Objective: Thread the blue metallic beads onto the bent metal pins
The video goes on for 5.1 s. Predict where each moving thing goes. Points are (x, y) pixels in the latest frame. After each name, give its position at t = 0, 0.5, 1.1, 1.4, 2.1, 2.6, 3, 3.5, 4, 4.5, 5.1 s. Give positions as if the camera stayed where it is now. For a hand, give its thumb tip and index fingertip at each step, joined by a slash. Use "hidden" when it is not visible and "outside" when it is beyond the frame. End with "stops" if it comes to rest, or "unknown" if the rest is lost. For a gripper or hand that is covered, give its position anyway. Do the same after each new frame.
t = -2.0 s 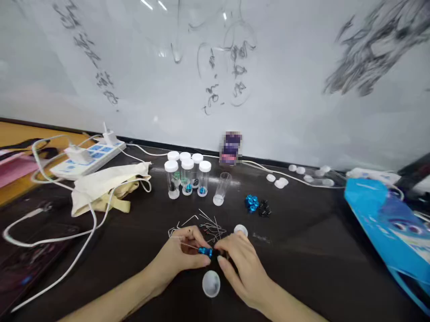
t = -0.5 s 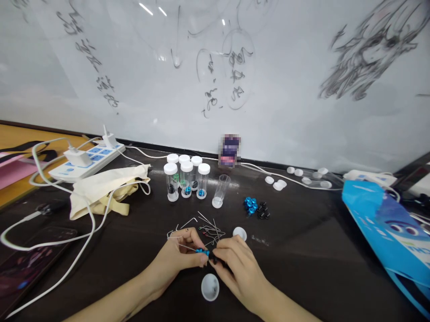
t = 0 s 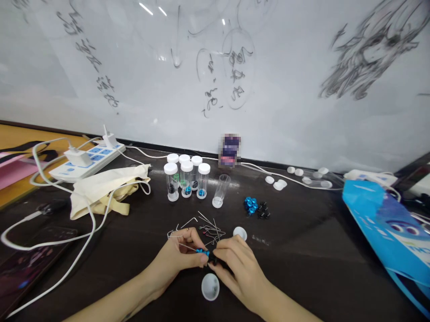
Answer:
right hand: (216, 263)/(213, 260) (216, 263)/(213, 261) (215, 266)/(214, 263) (218, 265)/(217, 268) (214, 278)/(212, 256) (214, 263)/(212, 256) (213, 269)/(212, 267) (211, 268)/(211, 260) (211, 266)/(212, 263) (212, 272)/(211, 257) (213, 270)/(211, 259)

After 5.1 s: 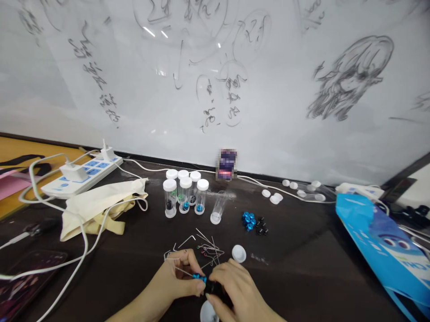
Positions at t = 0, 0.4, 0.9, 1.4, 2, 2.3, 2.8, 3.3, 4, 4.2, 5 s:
right hand: (212, 297)/(210, 284) (213, 299)/(212, 294) (213, 297)/(213, 296) (210, 299)/(209, 286) (211, 300)/(212, 295) (208, 297)/(210, 291) (209, 296)/(211, 291) (209, 295)/(210, 290) (209, 299)/(209, 290) (212, 299)/(213, 300) (210, 291)/(211, 290)

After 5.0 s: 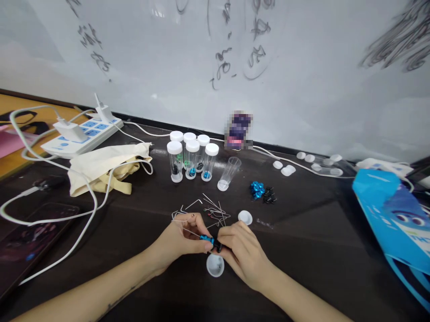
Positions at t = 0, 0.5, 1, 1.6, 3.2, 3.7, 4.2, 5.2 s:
bent metal pin with blue and black beads: (210, 240) (210, 242) (209, 242) (209, 240) (216, 232) (216, 233) (218, 231) (212, 238)
right hand: (218, 248)/(218, 247) (218, 251)/(217, 247) (216, 255)/(219, 251) (216, 251)/(217, 246) (222, 244)/(221, 238) (222, 244)/(221, 239) (223, 241)/(223, 238) (222, 248)/(220, 244)

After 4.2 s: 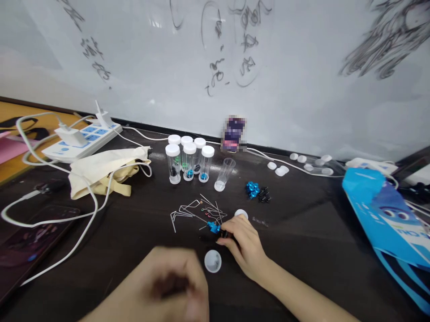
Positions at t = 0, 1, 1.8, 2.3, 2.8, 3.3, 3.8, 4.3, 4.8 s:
bent metal pin with blue and black beads: (215, 228) (209, 235) stops
left hand: (179, 304)/(182, 304) (211, 244)/(208, 232) (211, 244)/(206, 235) (211, 245)/(205, 236) (211, 243)/(204, 234) (211, 245)/(206, 235) (210, 242)/(205, 233) (211, 247)/(206, 236) (210, 244)/(205, 233)
right hand: (220, 237)/(220, 234) (218, 244)/(217, 241) (216, 246)/(215, 242) (215, 248)/(215, 241) (217, 244)/(214, 238) (217, 245)/(214, 240) (219, 245)/(218, 243) (217, 246)/(217, 245) (216, 245)/(215, 241)

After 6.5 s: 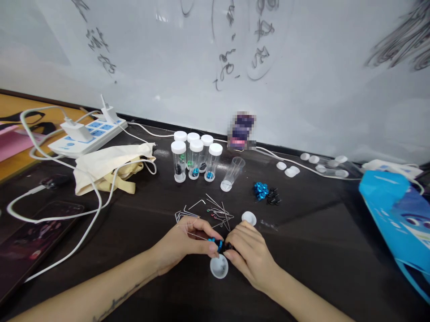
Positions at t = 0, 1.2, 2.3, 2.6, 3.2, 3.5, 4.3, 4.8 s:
right hand: (227, 249)/(227, 253) (224, 251)/(222, 244) (227, 249)/(223, 245) (225, 249)/(222, 242) (225, 251)/(221, 242) (225, 251)/(223, 246) (227, 258)/(225, 252) (228, 258)/(226, 256)

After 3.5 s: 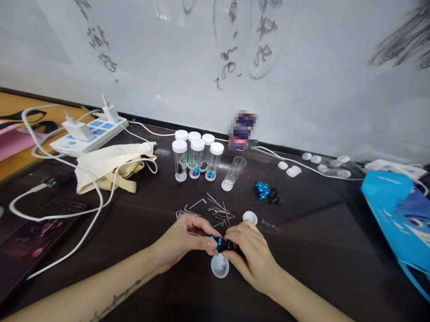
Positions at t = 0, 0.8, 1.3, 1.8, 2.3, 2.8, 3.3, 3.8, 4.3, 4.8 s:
left hand: (218, 246)/(220, 238) (219, 250)/(221, 241) (221, 254)/(222, 243) (220, 255)/(222, 244) (219, 251)/(221, 242) (221, 256)/(223, 245) (220, 253)/(222, 243) (218, 248)/(220, 240) stops
right hand: (226, 251)/(224, 245) (228, 258)/(226, 252) (229, 257)/(227, 256) (229, 263)/(227, 256) (224, 253)/(223, 248) (226, 255)/(227, 258) (230, 258)/(226, 256) (225, 256)/(224, 249) (226, 252)/(223, 245) (226, 251)/(223, 245)

